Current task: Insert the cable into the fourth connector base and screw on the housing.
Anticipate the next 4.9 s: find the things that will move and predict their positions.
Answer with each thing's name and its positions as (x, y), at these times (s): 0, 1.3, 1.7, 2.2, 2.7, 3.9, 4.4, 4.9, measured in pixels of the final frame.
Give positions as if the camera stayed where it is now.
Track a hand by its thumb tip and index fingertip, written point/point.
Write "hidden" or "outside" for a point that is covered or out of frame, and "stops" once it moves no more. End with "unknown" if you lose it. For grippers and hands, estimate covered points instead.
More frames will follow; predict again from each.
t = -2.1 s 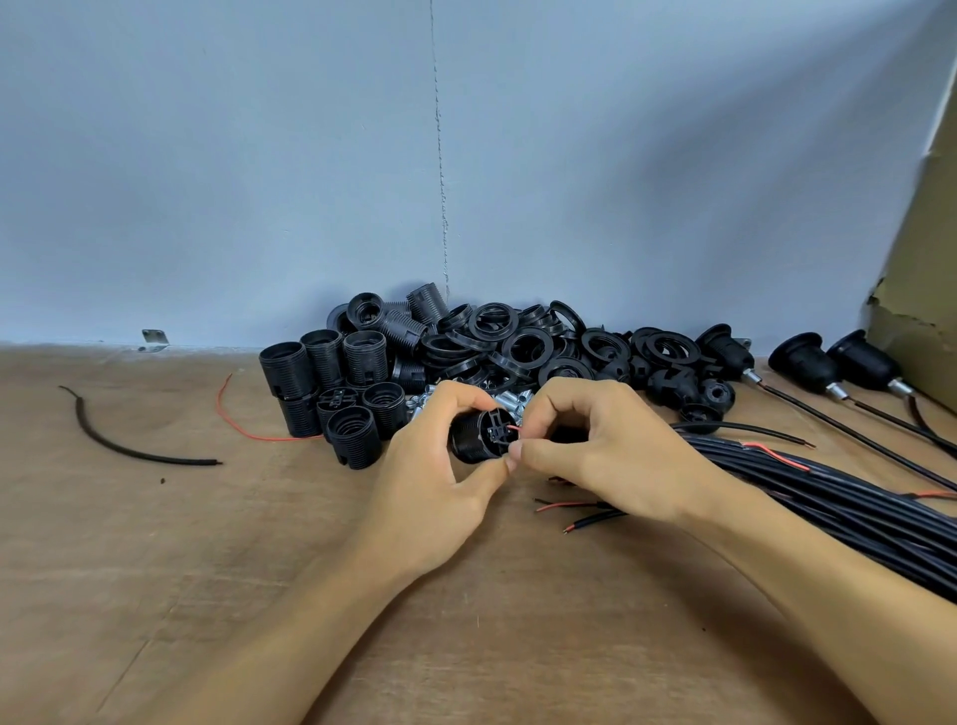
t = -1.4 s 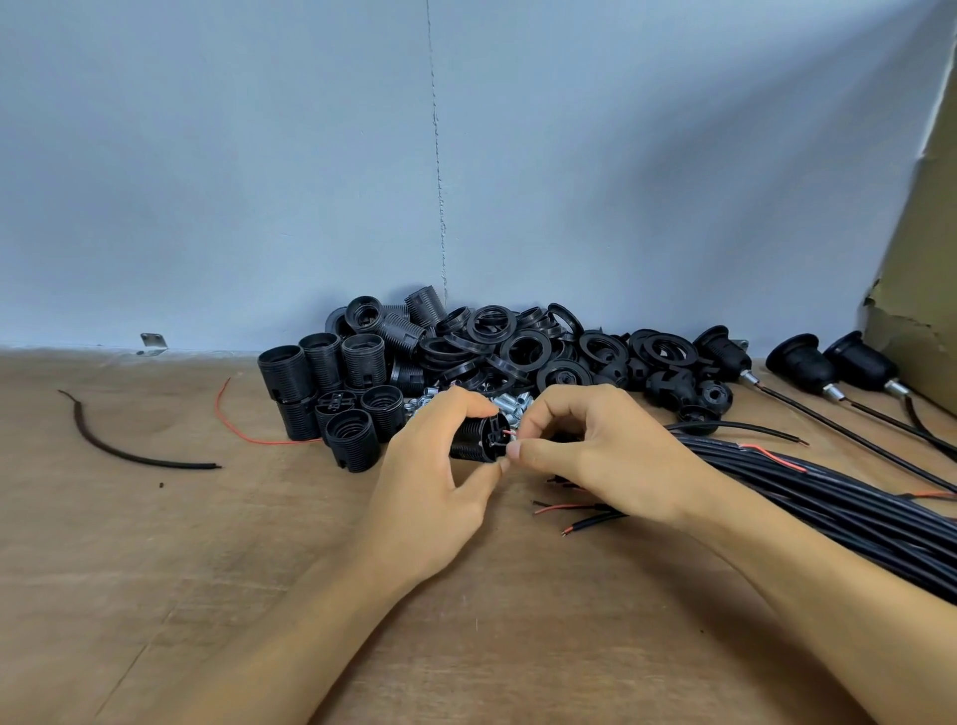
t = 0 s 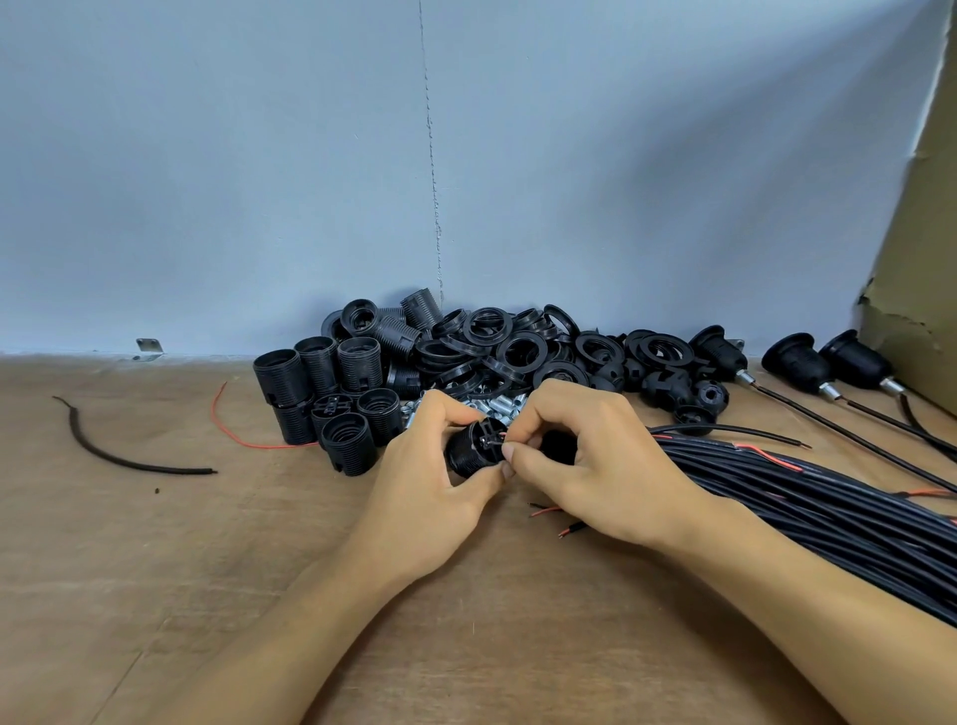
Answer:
black threaded socket housing: (474, 447) (472, 454) (472, 445) (475, 460) (482, 466) stops
black two-wire cable: (733, 429) (730, 427) (728, 429) (724, 421) stops
left hand: (519, 463)/(483, 424) (515, 469)/(479, 439) (519, 462)/(482, 426) (502, 477)/(491, 450) (508, 478)/(492, 457) (521, 482)/(500, 455) (515, 480)/(503, 454) (522, 483)/(507, 451)

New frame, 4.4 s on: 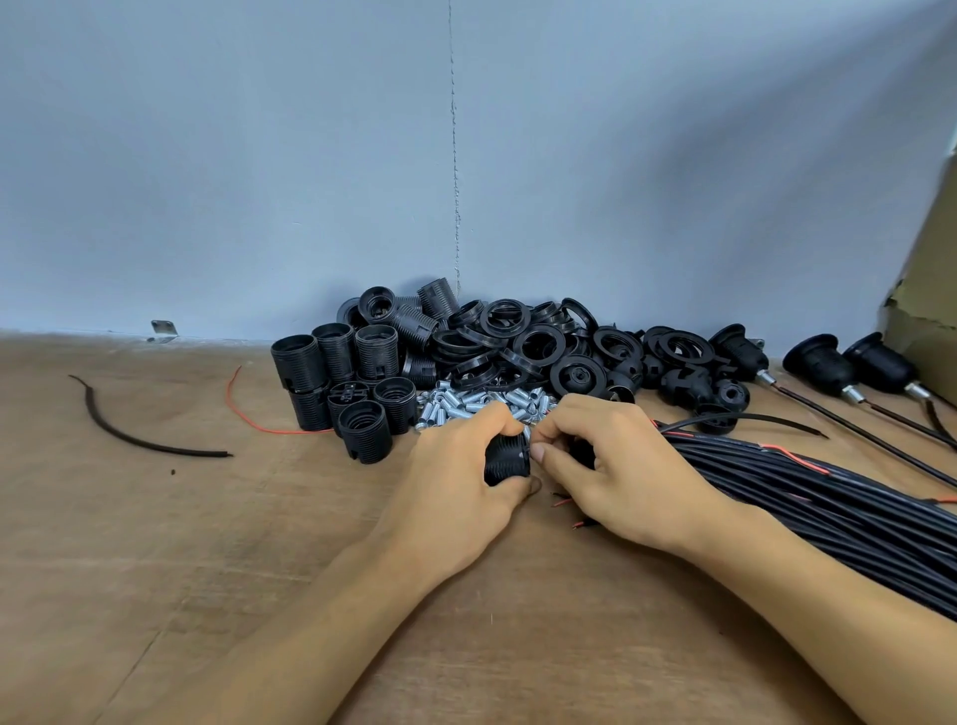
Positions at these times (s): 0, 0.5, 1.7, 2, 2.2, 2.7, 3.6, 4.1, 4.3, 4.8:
black threaded socket housing: (505, 457) (504, 458) (498, 415) (500, 422) (494, 424) (491, 437) (483, 433) (492, 445) stops
black socket cap with metal stem: (582, 451) (581, 448) (560, 405) (552, 411) (548, 413) (538, 420) (543, 423) (526, 433) (518, 435) (516, 439)
black two-wire cable: (746, 416) (747, 417) (641, 403) (615, 399) (610, 400) (601, 410) (584, 417) (586, 429) (581, 429) (574, 435)
left hand: (533, 474)/(521, 447) (539, 476)/(526, 443) (531, 442)/(520, 392) (536, 440)/(525, 396) (536, 440)/(523, 398) (555, 446)/(530, 416) (533, 401)/(519, 420) (487, 398)/(493, 432) (461, 418)/(472, 433) (446, 423)/(461, 443)
right hand: (539, 450)/(545, 465) (530, 447)/(534, 458) (570, 402)/(547, 398) (566, 413)/(537, 398) (562, 420)/(530, 395) (554, 434)/(523, 395) (531, 440)/(498, 411) (525, 447)/(510, 439) (519, 449)/(518, 446) (513, 454)/(512, 443)

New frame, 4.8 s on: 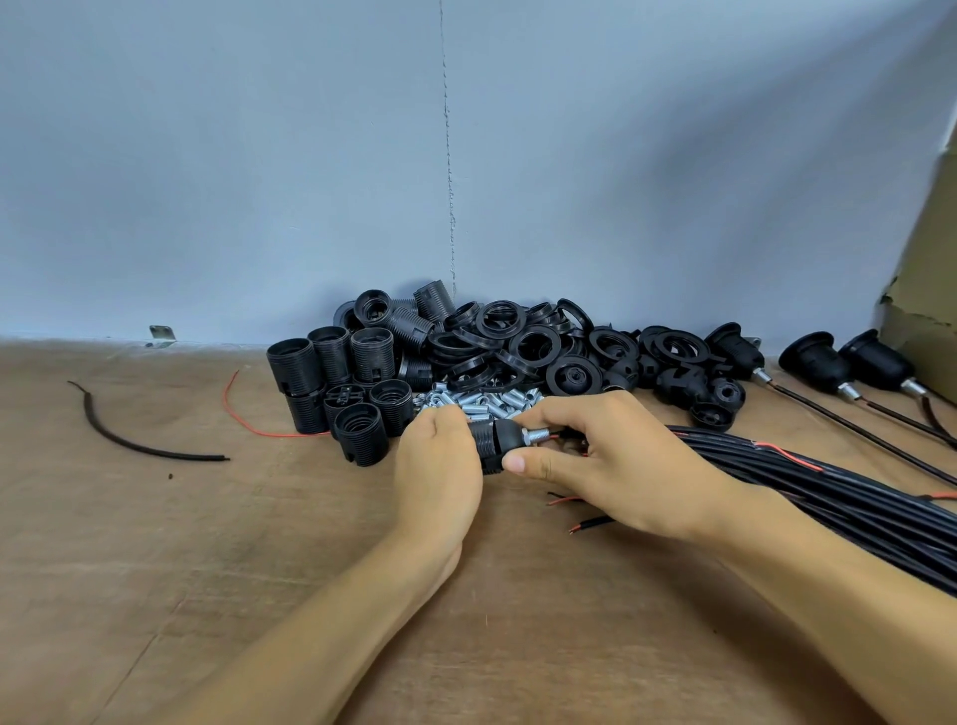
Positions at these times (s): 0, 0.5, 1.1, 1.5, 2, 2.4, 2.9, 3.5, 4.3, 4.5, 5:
black threaded socket housing: (484, 445) (482, 444) (519, 439) (532, 450) (536, 452) (534, 444) (543, 447) (527, 406) stops
black socket cap with metal stem: (510, 439) (508, 440) (558, 433) (570, 445) (576, 451) (569, 441) (578, 444) (566, 407) (567, 411) (567, 412) (565, 404)
black two-wire cable: (568, 435) (559, 439) (795, 444) (791, 437) (790, 435) (794, 437) (798, 437) (789, 425) (811, 452) stops
black plastic shade ring: (573, 377) (573, 377) (573, 377) (573, 377) (576, 371) (556, 355) (521, 391) (488, 396) (507, 387) stops
left hand: (442, 424)/(456, 444) (433, 417)/(460, 439) (546, 449)/(523, 425) (564, 464)/(538, 428) (566, 463)/(541, 434) (542, 439)/(534, 418) (513, 403)/(543, 399) (495, 404)/(505, 431) (501, 410)/(513, 379) stops
right hand: (507, 455)/(506, 444) (498, 459)/(513, 448) (567, 444)/(531, 427) (565, 393)/(552, 406) (554, 384)/(545, 418) (571, 355)/(578, 332) (539, 391)/(542, 383) (545, 432)/(541, 393) (552, 385)/(549, 417) (548, 386)/(543, 416) (544, 396)/(543, 407)

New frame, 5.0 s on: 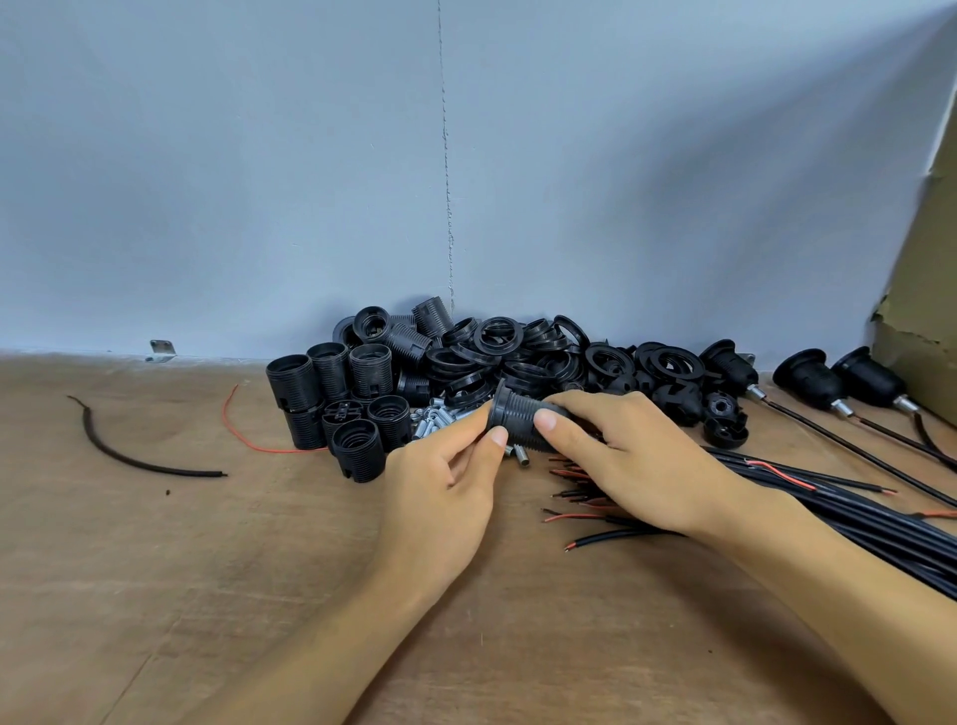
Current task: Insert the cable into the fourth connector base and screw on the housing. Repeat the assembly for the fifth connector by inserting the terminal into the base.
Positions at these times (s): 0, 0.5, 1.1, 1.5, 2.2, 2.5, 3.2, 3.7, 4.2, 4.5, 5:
black threaded socket housing: (522, 419) (528, 421) (522, 425) (528, 425) (527, 426) (524, 421) (544, 374) (530, 389) (722, 301) (765, 333) (762, 354)
black socket cap with metal stem: (561, 422) (564, 433) (559, 428) (563, 438) (557, 442) (551, 435) (582, 381) (567, 392) (753, 314) (780, 350) (776, 358)
black two-wire cable: (808, 472) (780, 446) (722, 431) (727, 426) (720, 427) (714, 421) (780, 412) (778, 391) hidden hidden hidden
black plastic shade ring: (498, 408) (504, 409) (500, 411) (508, 412) (508, 413) (503, 407) (519, 372) (507, 389) (703, 295) (757, 322) (756, 346)
left hand: (494, 431)/(510, 397) (495, 431)/(521, 408) (494, 429)/(510, 394) (497, 428)/(522, 389) (493, 430)/(504, 384) (492, 426)/(504, 381) (507, 427)/(479, 400) (540, 451)/(530, 470) (545, 449)/(533, 477) stops
right hand: (540, 414)/(539, 424) (527, 449)/(535, 419) (530, 432)/(549, 443) (520, 457)/(529, 400) (522, 456)/(533, 367) (522, 465)/(530, 384) (568, 402)/(567, 345) (563, 415)/(557, 361) (730, 327)/(754, 323) (763, 363)/(788, 369) (741, 384)/(758, 394)

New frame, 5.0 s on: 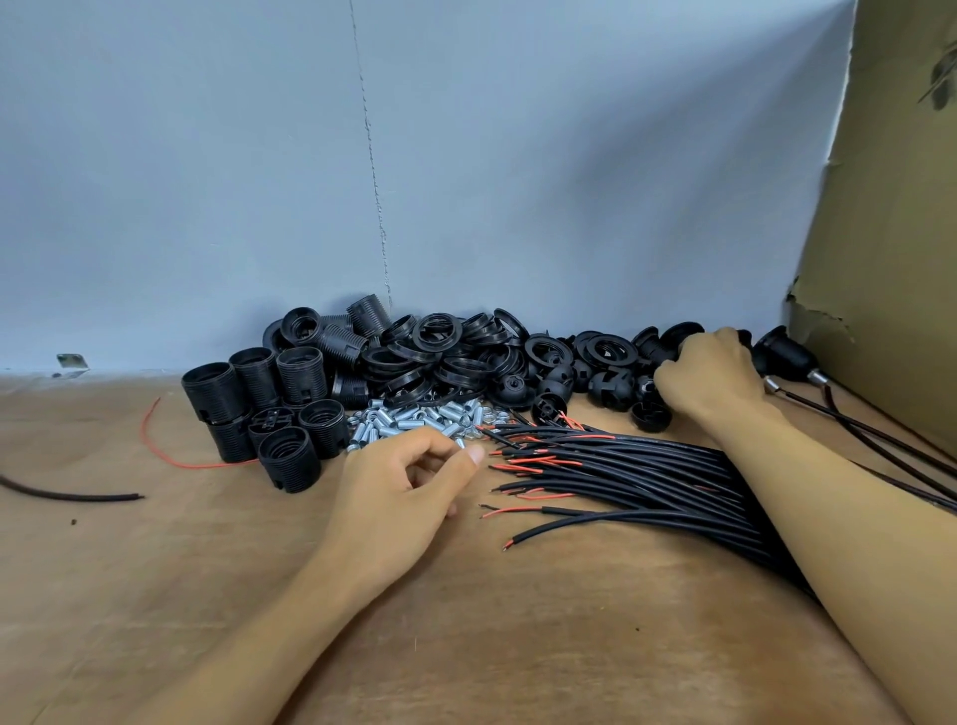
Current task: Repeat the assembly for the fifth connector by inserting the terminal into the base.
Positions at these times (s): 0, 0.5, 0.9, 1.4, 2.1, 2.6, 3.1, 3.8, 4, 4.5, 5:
black socket cap with metal stem: (697, 342) (690, 352) (685, 361) stops
small threaded metal tube: hidden hidden hidden hidden hidden hidden (428, 475) (450, 433) (445, 431) (440, 437) (437, 439)
left hand: (479, 443)/(470, 475) (464, 468)/(471, 450) (398, 474)/(408, 429) (408, 455)/(408, 424) (396, 452)/(405, 421) (401, 460)/(427, 448) (408, 470)/(423, 454) (448, 469)/(453, 463) (422, 440)/(428, 432) (425, 445)/(434, 436) (412, 429)/(418, 419)
right hand: (671, 367)/(687, 376) (635, 357)/(643, 347) (460, 437)/(454, 431) (469, 444)/(470, 445) (443, 456)/(429, 444) (427, 473)/(420, 463) (415, 479)/(408, 452) (445, 434)/(459, 426) (450, 435)/(454, 423) (450, 438)/(453, 433) (447, 440)/(450, 438)

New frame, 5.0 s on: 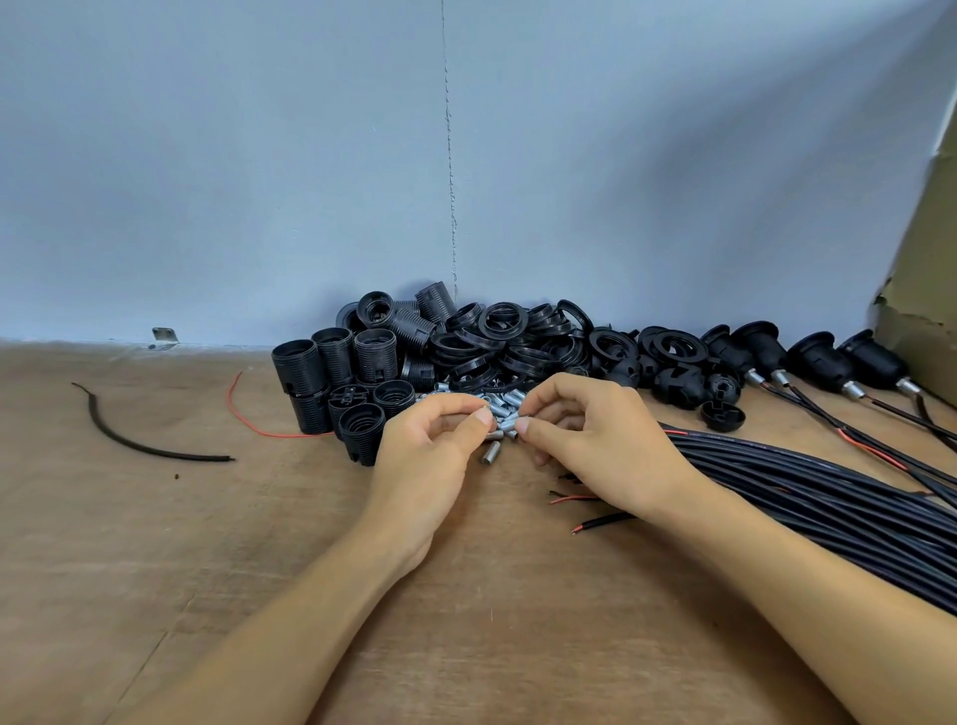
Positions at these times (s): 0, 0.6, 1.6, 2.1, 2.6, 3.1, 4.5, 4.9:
small metal nut: (489, 414) (501, 416) (500, 415) (501, 415) (507, 412) stops
left hand: (484, 412)/(490, 403) (490, 422)/(499, 411) (497, 427)/(505, 409) (501, 441)/(512, 400) (500, 436)/(510, 391) (480, 449)/(502, 385) (494, 428)/(498, 369) (501, 427)/(500, 359)
right hand: (518, 424)/(522, 423) (525, 411)/(528, 406) (520, 392)/(526, 439) (519, 407)/(525, 434) (526, 400)/(531, 429) stops

